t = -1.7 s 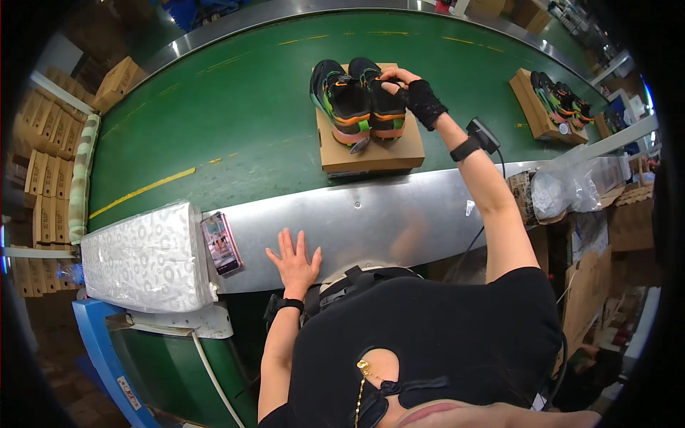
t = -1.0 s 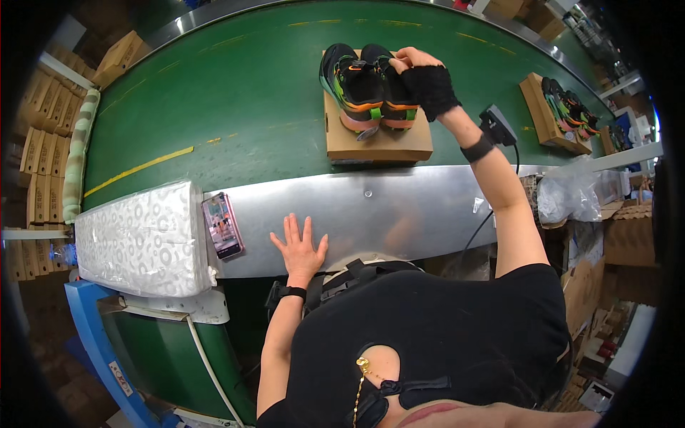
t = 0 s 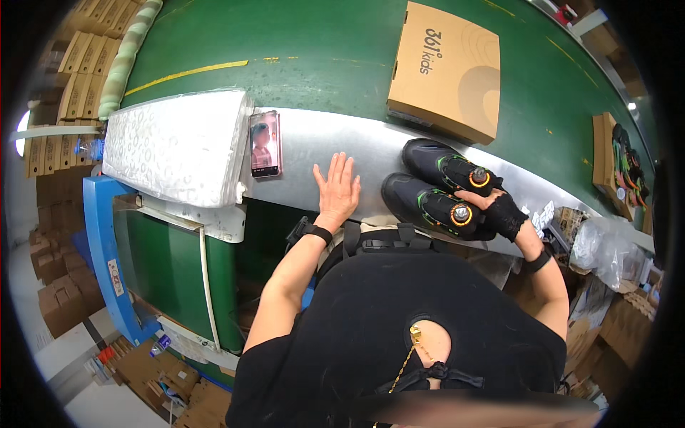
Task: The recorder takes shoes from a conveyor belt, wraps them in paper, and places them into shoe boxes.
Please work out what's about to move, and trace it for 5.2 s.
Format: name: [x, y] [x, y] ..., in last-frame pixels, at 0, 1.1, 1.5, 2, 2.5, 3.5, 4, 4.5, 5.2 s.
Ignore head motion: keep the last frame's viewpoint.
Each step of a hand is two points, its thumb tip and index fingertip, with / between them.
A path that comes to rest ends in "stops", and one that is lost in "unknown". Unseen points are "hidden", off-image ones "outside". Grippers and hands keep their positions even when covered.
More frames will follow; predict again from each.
black sneaker with green and orange trim: [433, 209] [440, 209] [440, 209] [440, 209] [440, 209] [440, 209] [440, 209] [440, 209] [445, 60]
brown 361° kids shoe box: [445, 73] [469, 76] [457, 80] stops
small white desiccant packet: hidden hidden [529, 212] [543, 192] [423, 62] hidden hidden hidden hidden
white patterned wrapping paper sheet: hidden hidden hidden hidden [172, 148] [444, 29] [478, 65] [466, 74] [486, 59]
left hand: [357, 178]/[350, 159] [372, 90]/[369, 76] [368, 93]/[359, 82] [214, 133]/[211, 128] [210, 156]/[197, 152] [466, 36]/outside [331, 65]/[307, 56] [356, 79]/[358, 80] [320, 61]/[318, 61]
right hand: [472, 207]/[459, 192] [548, 135]/[546, 126] [528, 213]/[532, 210] [542, 190]/[544, 188] [430, 132]/[417, 114] [512, 61]/[509, 69] [592, 161]/[589, 169] [454, 245]/[464, 241] [459, 72]/[459, 83]

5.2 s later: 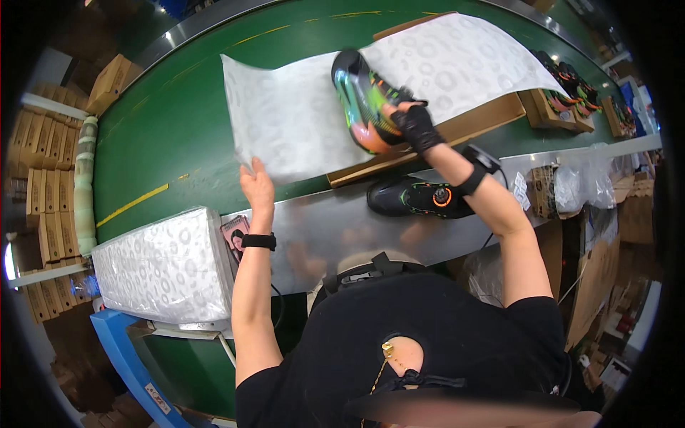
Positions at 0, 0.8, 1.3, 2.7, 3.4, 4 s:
black sneaker with green and orange trim: [421, 198] [421, 198] [387, 192] hidden hidden hidden
brown 361° kids shoe box: [455, 131] [455, 131] [455, 131] [308, 119] [310, 136] [171, 311]
white patterned wrapping paper sheet: [401, 86] [386, 96] [380, 109] hidden hidden hidden
left hand: [257, 157]/[256, 154] [347, 154]/[334, 136] [379, 223]/[366, 182] [289, 149]/[292, 160] [284, 166]/[303, 163] [195, 362]/[192, 335]
right hand: [382, 111]/[387, 118] [451, 206]/[464, 178] [385, 217]/[369, 179] [386, 146]/[360, 129] [400, 142]/[372, 129] [427, 160]/[430, 139]

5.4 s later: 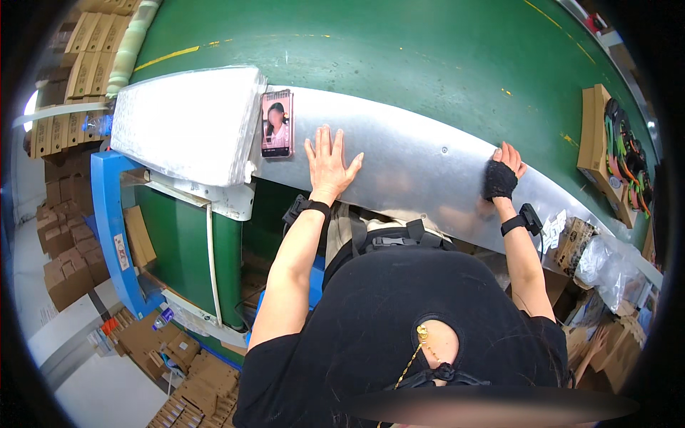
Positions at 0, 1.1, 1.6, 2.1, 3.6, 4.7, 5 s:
black sneaker with green and orange trim: [616, 144] [616, 144] [616, 144] [619, 155] [470, 59] [527, 181] [523, 184]
black sneaker with green and orange trim: [630, 150] [630, 150] [630, 150] [636, 168] [513, 49] [557, 179] [557, 190]
brown 361° kids shoe box: [596, 148] [596, 148] [596, 148] [597, 152] [449, 80] stops
right hand: [498, 151]/[505, 143] [489, 168]/[503, 160] [467, 179]/[482, 172] [575, 181]/[571, 176] [505, 73]/[522, 84] [543, 213]/[550, 210] [508, 149]/[517, 118]

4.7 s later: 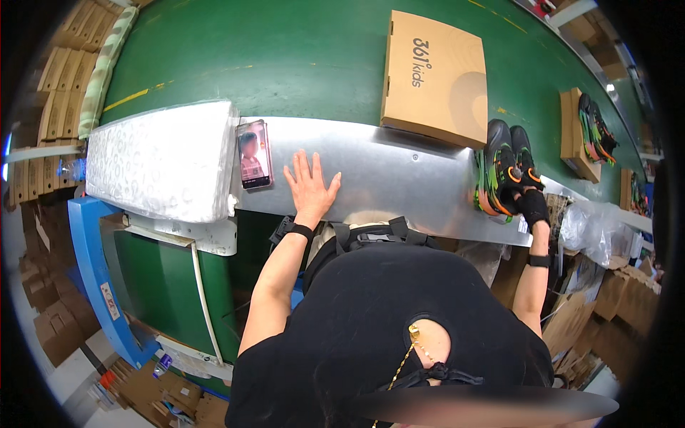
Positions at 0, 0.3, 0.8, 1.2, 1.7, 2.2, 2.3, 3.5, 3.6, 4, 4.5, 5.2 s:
brown 361° kids shoe box: [437, 80] [437, 80] [417, 62] [464, 78] [461, 83] [426, 76] stops
small white desiccant packet: hidden hidden hidden hidden hidden [550, 212] [561, 180] [385, 76] [385, 76] [385, 76] [385, 76] hidden
white patterned wrapping paper sheet: hidden hidden hidden hidden hidden hidden hidden [235, 92] [267, 80] [420, 41] [475, 72] [457, 82]
left hand: [337, 177]/[315, 155] [337, 177]/[315, 155] [347, 153]/[319, 130] [388, 141]/[380, 110] [391, 135]/[380, 109] [263, 154]/[255, 146] [206, 163]/[203, 160] [246, 30]/[247, 28] [338, 4]/[328, 1] [411, 65]/[394, 39] [308, 43]/[302, 73] [341, 98]/[352, 104]
right hand: [515, 196]/[522, 192] [475, 146]/[479, 116] [429, 126]/[442, 88] [506, 133]/[500, 128] [514, 218]/[518, 221] [552, 214]/[553, 214] [563, 183]/[564, 180] [362, 132]/[359, 75] [368, 94]/[375, 44] [540, 90]/[550, 89] [574, 161]/[574, 161] [504, 198]/[505, 207]

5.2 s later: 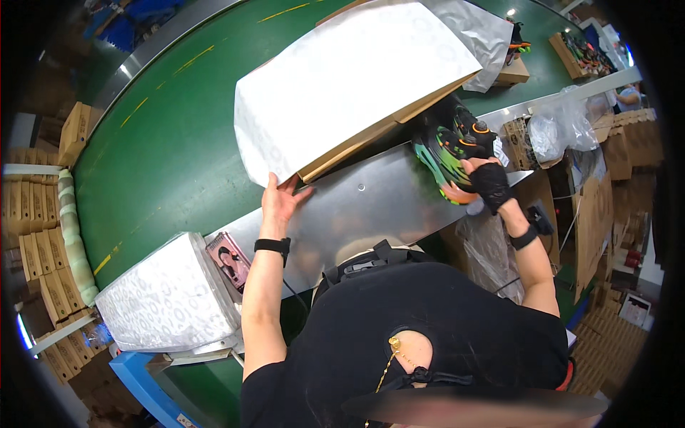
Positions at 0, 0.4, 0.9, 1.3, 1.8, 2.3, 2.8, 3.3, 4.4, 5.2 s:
black sneaker with green and orange trim: [447, 160] [460, 154] [295, 115] [299, 116] hidden hidden hidden hidden hidden hidden
black sneaker with green and orange trim: [471, 128] [471, 128] [471, 128] [471, 128] [471, 128] [460, 137] [354, 149] [285, 112] hidden hidden
brown 361° kids shoe box: [380, 131] [380, 131] [380, 131] [380, 131] [380, 131] [380, 131] [380, 131] [331, 120] [271, 114] [172, 312]
white patterned wrapping paper sheet: [359, 86] [352, 89] [339, 76] [336, 63] [328, 81] [329, 81] [316, 79] [316, 79] hidden hidden
left hand: [270, 172]/[283, 169] [270, 186]/[284, 182] [265, 174]/[262, 168] [287, 135]/[283, 116] [313, 114]/[298, 97] [342, 133]/[320, 106] [364, 171]/[350, 136] [267, 100]/[284, 107] [247, 148]/[255, 152] [197, 359]/[190, 336]
right hand: [462, 165]/[469, 171] [521, 142]/[506, 150] [313, 122]/[327, 128] [288, 135]/[299, 142] [429, 131]/[433, 127] [475, 158]/[484, 154] [395, 152]/[386, 134] [368, 134]/[362, 131] [339, 128]/[313, 119] [421, 102]/[419, 87]

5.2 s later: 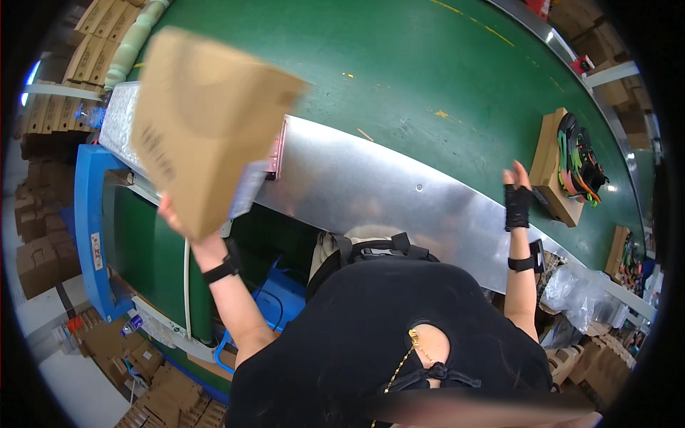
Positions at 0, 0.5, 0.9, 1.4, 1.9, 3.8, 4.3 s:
brown 361° kids shoe box: [209, 128] [148, 276] [148, 276] [148, 276] hidden hidden hidden
pair of black sneakers with green and orange trim: [580, 158] [575, 152] [566, 152] [500, 119] [491, 106] [403, 204] [403, 204]
brown 361° kids shoe box: [552, 171] [546, 165] [531, 171] [482, 161] [482, 161] [470, 120] [472, 116]
left hand: [167, 196]/[179, 172] [244, 195]/[258, 193] [326, 189]/[329, 194] [340, 179]/[341, 190] [340, 177]/[342, 189] [388, 124]/[378, 114] [210, 137]/[207, 131]
right hand: [509, 174]/[517, 163] [552, 188]/[545, 187] [534, 180]/[526, 181] [493, 167]/[490, 164] [504, 104]/[513, 103] [525, 240]/[537, 244] [526, 253]/[525, 252]

